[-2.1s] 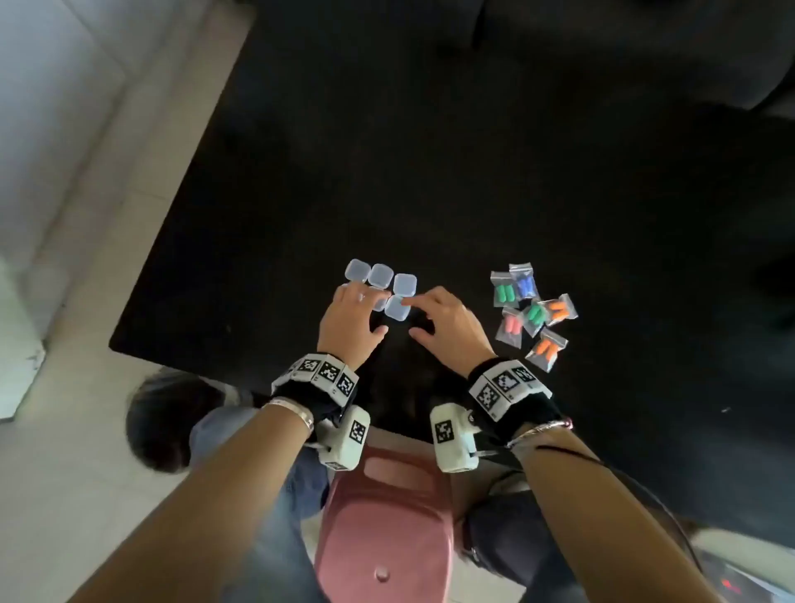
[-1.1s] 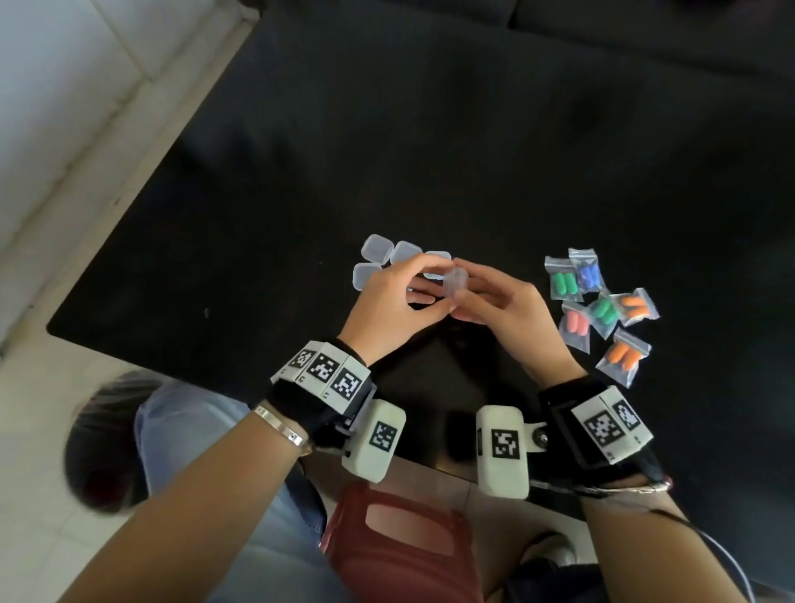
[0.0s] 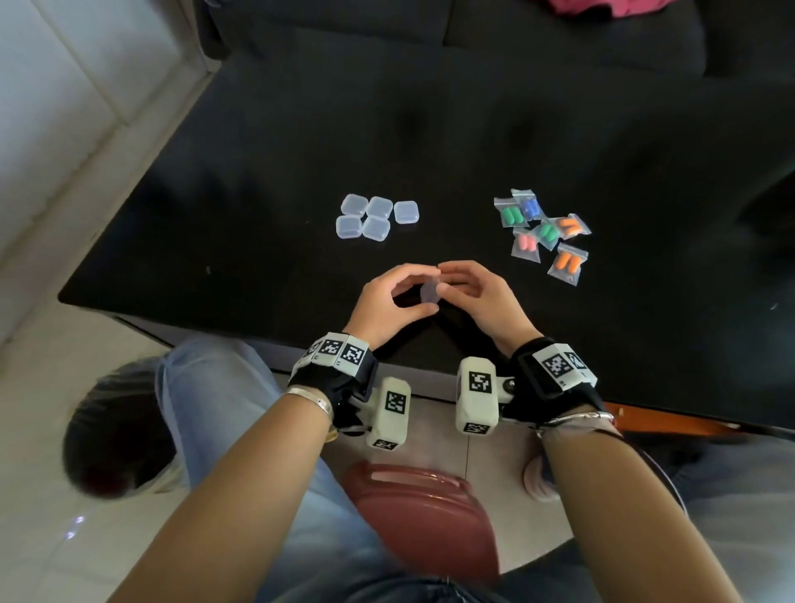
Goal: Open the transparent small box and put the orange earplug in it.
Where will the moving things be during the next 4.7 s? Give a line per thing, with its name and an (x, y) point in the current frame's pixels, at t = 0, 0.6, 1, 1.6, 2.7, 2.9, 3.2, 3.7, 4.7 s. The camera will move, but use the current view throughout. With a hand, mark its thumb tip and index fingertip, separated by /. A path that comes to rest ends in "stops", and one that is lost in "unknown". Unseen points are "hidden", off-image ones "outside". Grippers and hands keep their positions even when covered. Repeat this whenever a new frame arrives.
small transparent hinged box: (430, 291) (436, 292) (427, 283) (433, 285) (446, 278) (438, 270) stops
small zip bag for orange earplugs: (568, 264) (568, 264) (568, 264) (568, 264) (568, 264) (568, 264) (558, 268) (520, 295) (485, 295)
pair of orange earplugs: (568, 262) (568, 262) (568, 262) (568, 262) (568, 262) (568, 262) (560, 266) (522, 289) (487, 298)
left hand: (437, 310)/(439, 272) (440, 308)/(440, 273) (424, 265)/(435, 282) (434, 295)/(437, 292) (433, 279)/(426, 268) (420, 259)/(419, 250) (440, 243)/(436, 231) (501, 302)/(510, 289) (489, 314)/(487, 314)
right hand: (439, 285)/(437, 266) (434, 280)/(435, 276) (427, 295)/(422, 261) (435, 282)/(428, 266) (466, 257)/(460, 249) (466, 261)/(462, 252) (545, 261)/(552, 235) (520, 293)/(528, 266) (485, 305)/(493, 312)

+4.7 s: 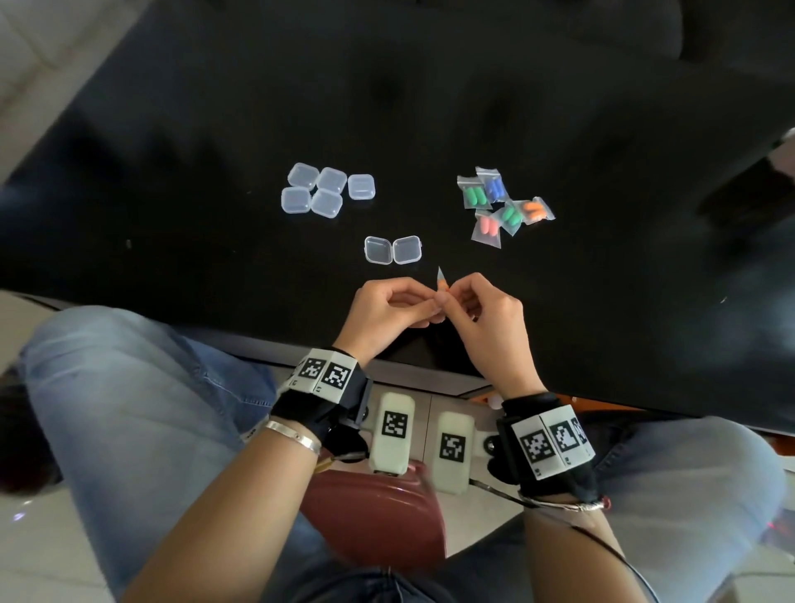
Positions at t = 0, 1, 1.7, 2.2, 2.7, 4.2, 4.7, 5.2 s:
small zip bag for orange earplugs: (441, 282) (441, 286) (440, 304) (432, 309) (449, 304) hidden (294, 258) (294, 258)
pair of orange earplugs: (442, 285) (441, 290) (438, 303) (430, 308) (445, 303) (407, 249) stops
left hand: (442, 303)/(440, 303) (441, 313)/(436, 303) (459, 328)/(460, 274) (445, 319)/(449, 279) (439, 300)/(451, 276) (376, 261)/(363, 210) (389, 255)/(380, 225) (392, 255)/(382, 226)
right hand: (438, 293)/(447, 301) (435, 308)/(440, 305) (464, 304)/(463, 303) (454, 315)/(454, 303) (461, 306)/(458, 302) (415, 239)/(418, 241) (417, 241)/(417, 244) (407, 244)/(406, 230)

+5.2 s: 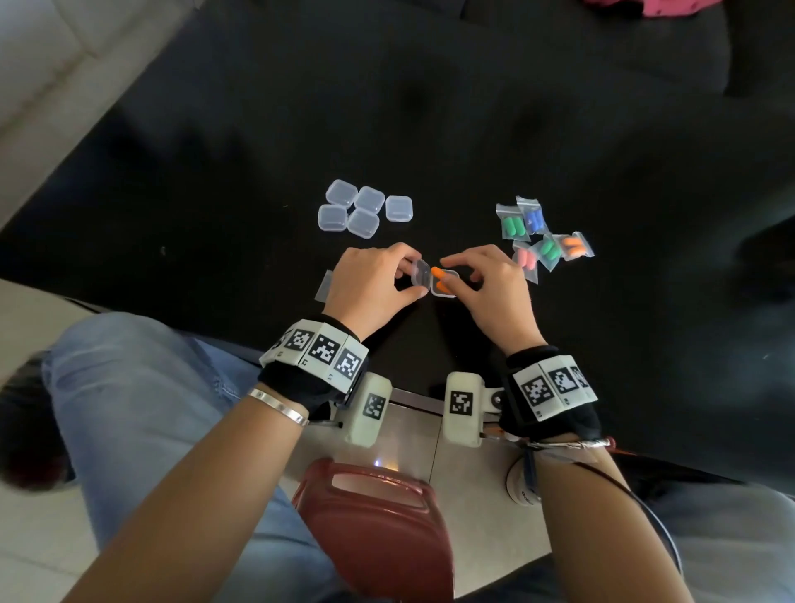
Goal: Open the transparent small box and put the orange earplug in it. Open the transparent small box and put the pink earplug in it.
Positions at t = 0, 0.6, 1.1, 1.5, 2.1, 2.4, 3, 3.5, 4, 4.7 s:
small transparent hinged box: (432, 280) (432, 280) (460, 282) (460, 286) (443, 265) (445, 247) (449, 211) stops
small transparent hinged box: (399, 209) (399, 209) (399, 209) (399, 209) (399, 209) (399, 209) (430, 252) (443, 300) (435, 308) (431, 309)
pair of orange earplugs: (441, 280) (446, 283) (463, 287) (458, 287) (443, 265) (445, 246) (449, 210) stops
left hand: (427, 284)/(419, 253) (426, 281)/(420, 254) (463, 286)/(458, 251) (469, 301)/(475, 268) (411, 259)/(423, 226) (364, 224)/(370, 211) (433, 269)/(436, 234) (439, 319)/(439, 271) (434, 310)/(437, 288) (435, 321)/(430, 285)
right hand: (443, 273)/(442, 259) (442, 285)/(443, 267) (483, 266)/(474, 266) (468, 283)/(482, 269) (450, 261)/(449, 245) (440, 193)/(436, 170) (432, 256)/(429, 235) (447, 307)/(443, 284) (435, 324)/(437, 295) (431, 311)/(433, 278)

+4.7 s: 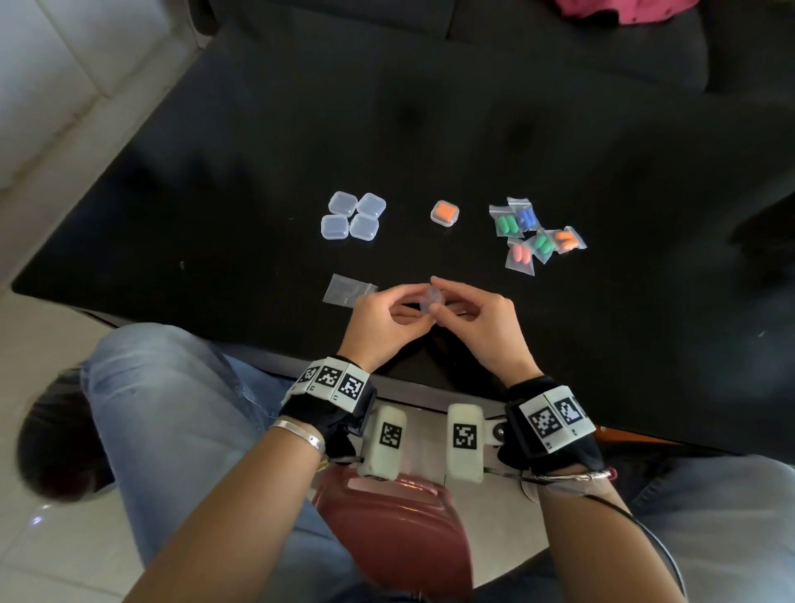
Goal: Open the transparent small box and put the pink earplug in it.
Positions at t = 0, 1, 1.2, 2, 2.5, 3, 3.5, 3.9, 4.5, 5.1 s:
small transparent hinged box: (431, 300) (461, 282) (491, 291) stops
small zip bag for pink earplugs: (520, 256) (520, 256) (518, 257) (496, 315) (485, 306) (480, 315) (481, 318) (482, 314) (480, 318) (482, 312)
pink earplug: (517, 252) (517, 252) (517, 257) (489, 308) hidden hidden hidden hidden hidden hidden
pink earplug: (527, 255) (527, 255) (525, 258) (493, 314) hidden hidden hidden hidden hidden hidden
left hand: (436, 314)/(430, 282) (429, 277)/(430, 268) (426, 272)/(425, 255) (478, 308)/(486, 303) (487, 308)/(492, 293) (487, 318)/(487, 301) (483, 314)/(487, 304) (479, 309)/(483, 302) (479, 317)/(482, 306) (490, 322)/(486, 298)
right hand: (432, 305)/(432, 274) (479, 276)/(479, 279) (511, 265)/(517, 240) (488, 320)/(497, 307) (497, 308)/(496, 289) (489, 315)/(490, 298) (494, 311)/(489, 301) (493, 311)/(486, 298) (493, 310)/(484, 303) (495, 311)/(488, 305)

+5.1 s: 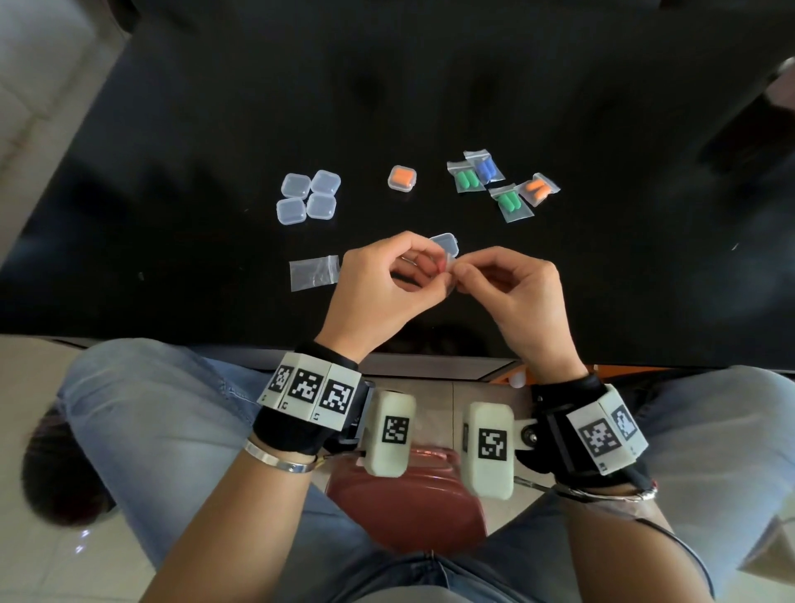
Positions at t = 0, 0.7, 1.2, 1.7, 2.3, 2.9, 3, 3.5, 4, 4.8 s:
small zip bag for pink earplugs: (448, 271) (435, 262) (438, 285) (443, 282) (439, 283) (442, 281) (443, 284) (428, 284) (416, 282) (328, 263)
pink earplug: hidden hidden (435, 278) (441, 277) (440, 279) (444, 272) (444, 276) (430, 277) (417, 275) (454, 252)
pink earplug: hidden hidden (434, 289) (441, 285) (440, 288) (442, 286) (445, 289) (427, 289) (416, 287) (451, 263)
left hand: (452, 279)/(445, 255) (445, 264)/(442, 240) (445, 291)/(452, 255) (455, 288)/(459, 252) (460, 295)/(455, 258) (433, 275)/(431, 267) (441, 278)/(438, 272) (413, 273)/(416, 264) (402, 268)/(404, 259) (314, 243)/(309, 234)
right hand: (456, 267)/(448, 262) (443, 261)/(451, 263) (464, 279)/(467, 273) (459, 282)/(455, 275) (454, 280)/(446, 279) (453, 280)/(443, 277) (449, 283)/(440, 284) (440, 282)/(436, 285) (427, 276)/(420, 277) (462, 252)/(459, 250)

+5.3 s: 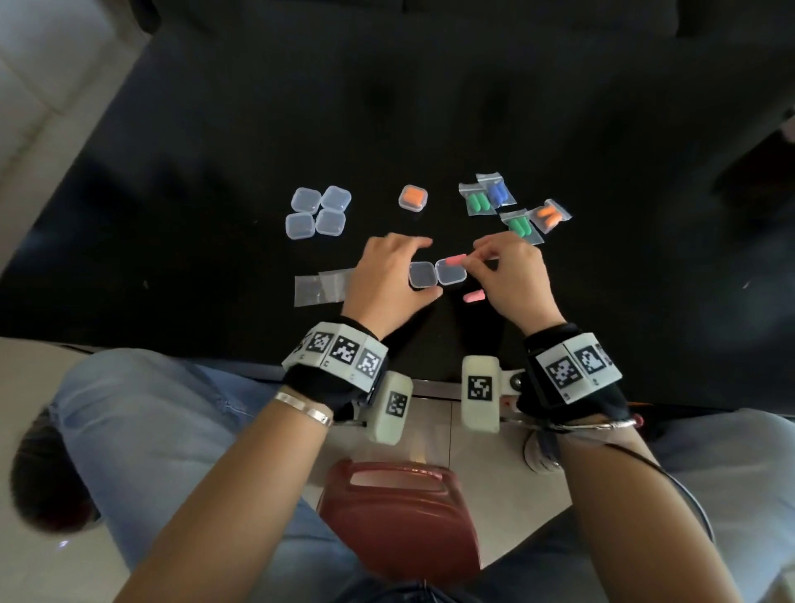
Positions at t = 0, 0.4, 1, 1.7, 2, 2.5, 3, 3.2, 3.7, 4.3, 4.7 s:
small transparent hinged box: (436, 272) (438, 271) (437, 284) (441, 288) (439, 286) (453, 289) (468, 299) (467, 299) (464, 304) (459, 303) (452, 226)
pink earplug: (456, 260) (447, 276) (447, 276) (452, 279) (448, 280) (458, 288) (462, 299) (460, 298) (453, 300) (453, 297) (449, 230)
pink earplug: (473, 296) (473, 296) (456, 284) (459, 280) (451, 288) (454, 297) (459, 306) (457, 306) (452, 307) (448, 307) (446, 235)
left hand: (438, 285)/(428, 237) (431, 282)/(429, 251) (430, 291)/(429, 268) (431, 291)/(451, 271) (434, 291)/(448, 260) (449, 298)/(453, 259) (461, 316)/(470, 274) (459, 316)/(464, 275) (462, 323)/(459, 287) (457, 322)/(464, 284) (405, 225)/(419, 195)
right hand: (460, 255)/(468, 261) (466, 272)/(475, 261) (445, 278)/(456, 276) (457, 279)/(465, 278) (446, 285)/(457, 279) (452, 300)/(463, 273) (472, 306)/(473, 288) (466, 301)/(470, 282) (473, 307)/(466, 293) (454, 294)/(468, 282) (441, 229)/(450, 218)

